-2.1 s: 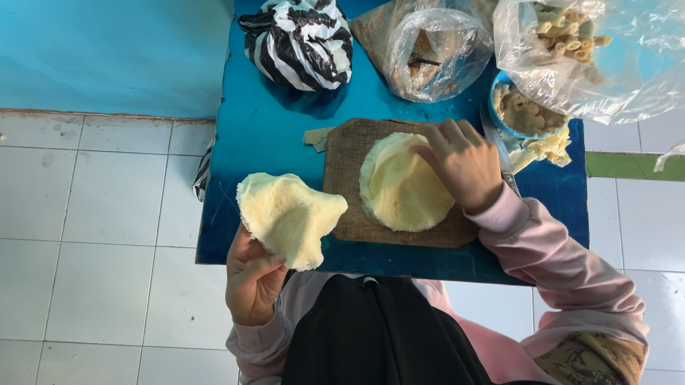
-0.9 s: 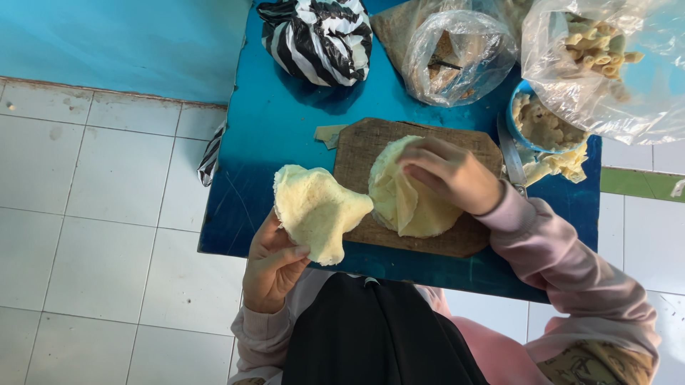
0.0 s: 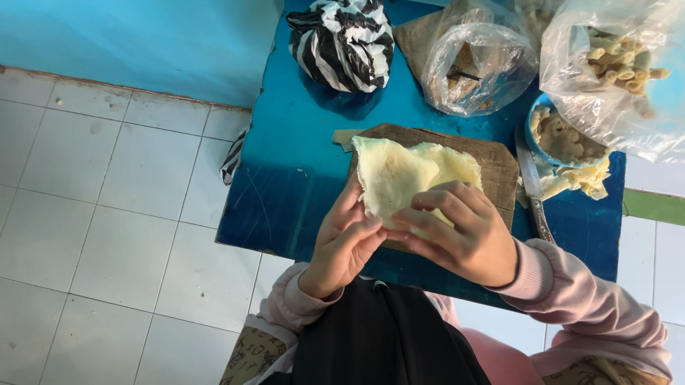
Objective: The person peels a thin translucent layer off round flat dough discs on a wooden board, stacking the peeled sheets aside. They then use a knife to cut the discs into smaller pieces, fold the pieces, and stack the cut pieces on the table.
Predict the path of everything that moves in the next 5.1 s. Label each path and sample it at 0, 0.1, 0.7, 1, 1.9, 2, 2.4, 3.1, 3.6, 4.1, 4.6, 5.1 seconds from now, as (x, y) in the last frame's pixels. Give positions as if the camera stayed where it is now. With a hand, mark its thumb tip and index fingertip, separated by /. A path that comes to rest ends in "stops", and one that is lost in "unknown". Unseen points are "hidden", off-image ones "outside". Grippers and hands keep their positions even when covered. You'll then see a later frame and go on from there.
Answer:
thin round dough sheet: (390, 178) (386, 174) (378, 167) (373, 174) (411, 214) (412, 213) (397, 215) (271, 226) (307, 220) (314, 221) (320, 225) (321, 225)
thin round dough sheet: hidden hidden hidden (404, 172) (422, 168) (427, 158) (447, 140) (481, 90) (416, 196) (422, 196) (417, 201) (414, 197)
left hand: (375, 220)/(374, 158) (371, 213)/(370, 154) (387, 204)/(367, 149) (390, 208)/(362, 151) (386, 235)/(382, 177) (386, 238)/(383, 181) (367, 252)/(373, 199) (259, 265)/(244, 223) (291, 251)/(287, 212) (297, 249)/(296, 209) (303, 252)/(303, 212) (304, 252)/(305, 211)
right hand: (401, 242)/(402, 216) (403, 236)/(402, 210) (407, 196)/(409, 185) (430, 161)/(431, 156) (419, 138)/(431, 131) (436, 120)/(450, 115) (463, 88)/(483, 83) (478, 111)/(494, 105) (416, 157)/(426, 152) (430, 170)/(439, 152) (421, 199)/(416, 190) (399, 163)/(399, 152)

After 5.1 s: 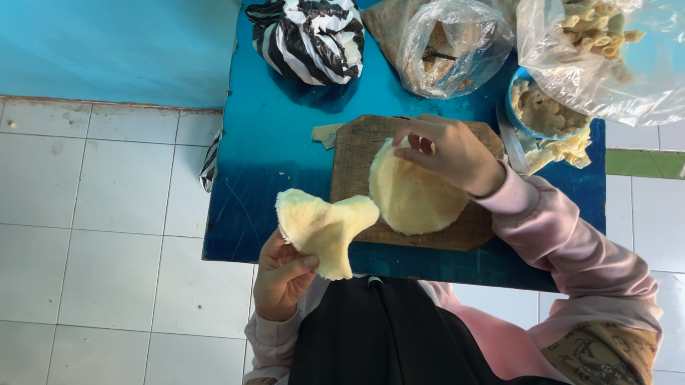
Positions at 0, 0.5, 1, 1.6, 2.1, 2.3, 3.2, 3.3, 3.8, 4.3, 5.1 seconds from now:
thin round dough sheet: (324, 228) (395, 182) (412, 168) (401, 162) (403, 163) (405, 164) (394, 190) (375, 199) (273, 235) (309, 230) (405, 187)
thin round dough sheet: (417, 188) (441, 159) (441, 159) hidden hidden hidden hidden hidden hidden hidden hidden
thin round dough sheet: hidden hidden hidden hidden hidden hidden (486, 130) (497, 120) (453, 204) (422, 184) (470, 222)
left hand: (311, 258)/(306, 216) (381, 221)/(376, 170) (409, 212)/(397, 159) (399, 205)/(375, 157) (413, 202)/(417, 169) (400, 190)/(415, 174) (346, 211)/(364, 194) (322, 219)/(339, 201) (259, 246)/(262, 222) (295, 236)/(302, 220) (392, 177)/(394, 175)
right hand: (397, 155)/(396, 143) (430, 195)/(435, 175) (426, 213)/(428, 194) (401, 214)/(415, 175) (421, 176)/(421, 168) (416, 190)/(417, 171) (519, 72)/(511, 76) (549, 51)/(540, 62) (478, 155)/(470, 147) (432, 150)/(440, 146) (444, 173)/(435, 172)

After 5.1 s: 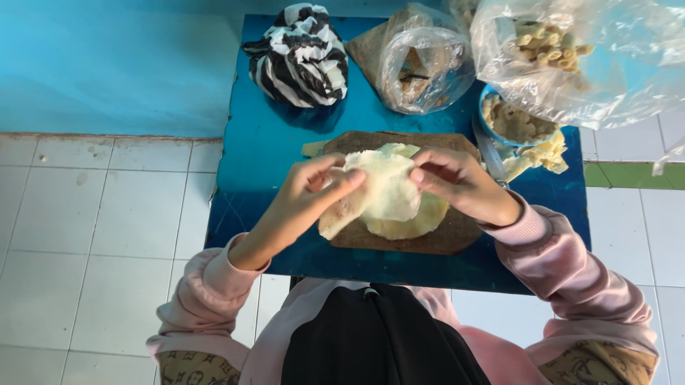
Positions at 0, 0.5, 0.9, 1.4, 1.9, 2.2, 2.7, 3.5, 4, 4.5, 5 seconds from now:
thin round dough sheet: (375, 190) (409, 139) (401, 184) (400, 186) hidden hidden hidden hidden hidden hidden hidden
left hand: (358, 180)/(364, 180) (377, 138)/(381, 125) (367, 209)/(382, 206) (372, 235)/(385, 203) (403, 181)/(414, 157) (392, 176)/(411, 161) (393, 182)/(406, 169) (393, 184)/(407, 171) (394, 185)/(407, 175) (377, 155)/(387, 150) (388, 188)/(398, 170)
right hand: (418, 179)/(410, 179) (459, 139)/(453, 134) (438, 219)/(432, 206) (435, 218)/(441, 207) (436, 197)/(424, 174) (435, 169)/(428, 143) (371, 207)/(342, 168) (450, 265)/(413, 230) (493, 291)/(508, 262) (476, 210)/(498, 195) (494, 202)/(502, 196)

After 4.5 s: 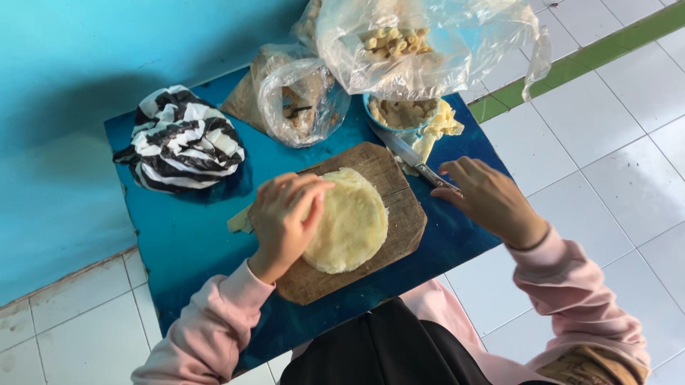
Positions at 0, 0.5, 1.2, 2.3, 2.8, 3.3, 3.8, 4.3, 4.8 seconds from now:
metal kitchen knife: (414, 163) (422, 160) (385, 185) (381, 172) (374, 173) (366, 167) (374, 164) (408, 145) (440, 152)
left hand: (320, 194)/(327, 186) (346, 218)/(347, 197) (353, 200)/(350, 175) (368, 221)/(358, 180) (372, 214)/(359, 184) (371, 212)/(357, 183) (371, 211)/(358, 181) (373, 209)/(361, 178) (376, 212)/(364, 180)
right hand: (432, 195)/(443, 172) (442, 177)/(446, 168) (432, 186)/(397, 176) (429, 184)/(403, 172) (420, 185)/(409, 177) (415, 180)/(403, 177) (424, 176)/(410, 174) (452, 171)/(441, 163) (479, 170)/(473, 162)

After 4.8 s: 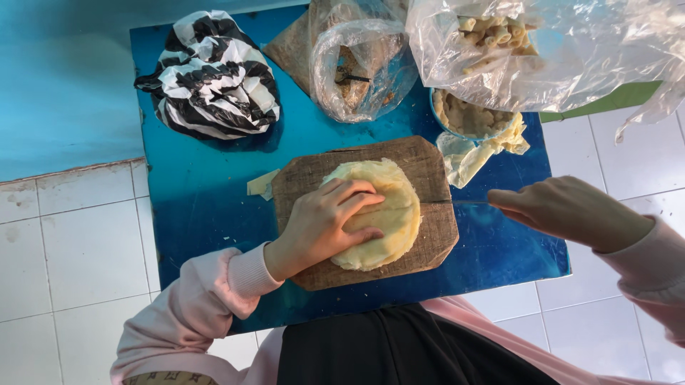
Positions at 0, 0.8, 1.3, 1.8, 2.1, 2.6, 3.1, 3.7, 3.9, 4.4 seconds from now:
metal kitchen knife: (471, 202) (524, 185) (398, 212) (376, 214) (378, 212) (372, 212) (387, 211) (452, 184) (475, 175) (420, 161)
left hand: (381, 236)/(379, 200) (380, 246)/(387, 192) (361, 260)/(370, 166) (354, 262)/(358, 163) (360, 244)/(364, 200) (360, 241)/(362, 200) (357, 243)/(360, 202) (360, 224)/(365, 189) (360, 203)/(346, 152) (365, 192)/(355, 172)
right hand: (503, 216)/(500, 204) (538, 184)/(546, 184) (427, 219)/(424, 207) (403, 221)/(405, 211) (409, 218)/(409, 208) (409, 216)/(399, 207) (428, 211)/(414, 204) (527, 213)/(538, 200) (489, 201)/(504, 196) (425, 189)/(438, 168)

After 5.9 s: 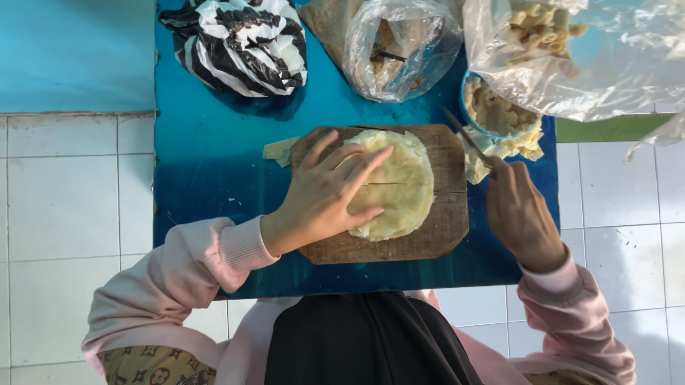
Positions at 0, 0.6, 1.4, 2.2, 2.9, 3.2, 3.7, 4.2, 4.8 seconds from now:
metal kitchen knife: (477, 151) (407, 179) (391, 175) (449, 184) (515, 166) (455, 143) (432, 138) (453, 177) (460, 177)
stack of pale dough sheets: (385, 184) (385, 184) (385, 184) (385, 184) (385, 184) (385, 184) (394, 154) (392, 142) (398, 178)
left hand: (381, 212)/(389, 147) (385, 207)/(364, 106) (385, 193)/(376, 106) (383, 197)/(382, 145) (385, 172)/(377, 120) (378, 166)/(370, 123) (389, 156)/(382, 133) (382, 137)/(379, 107) (371, 191)/(376, 151)
right hand: (492, 181)/(493, 160) (444, 192)/(426, 171) (431, 187)/(410, 171) (514, 198)/(486, 178) (524, 188)/(530, 159) (461, 170)/(470, 140) (435, 163)/(436, 124) (419, 153)/(412, 133) (439, 187)/(433, 165)

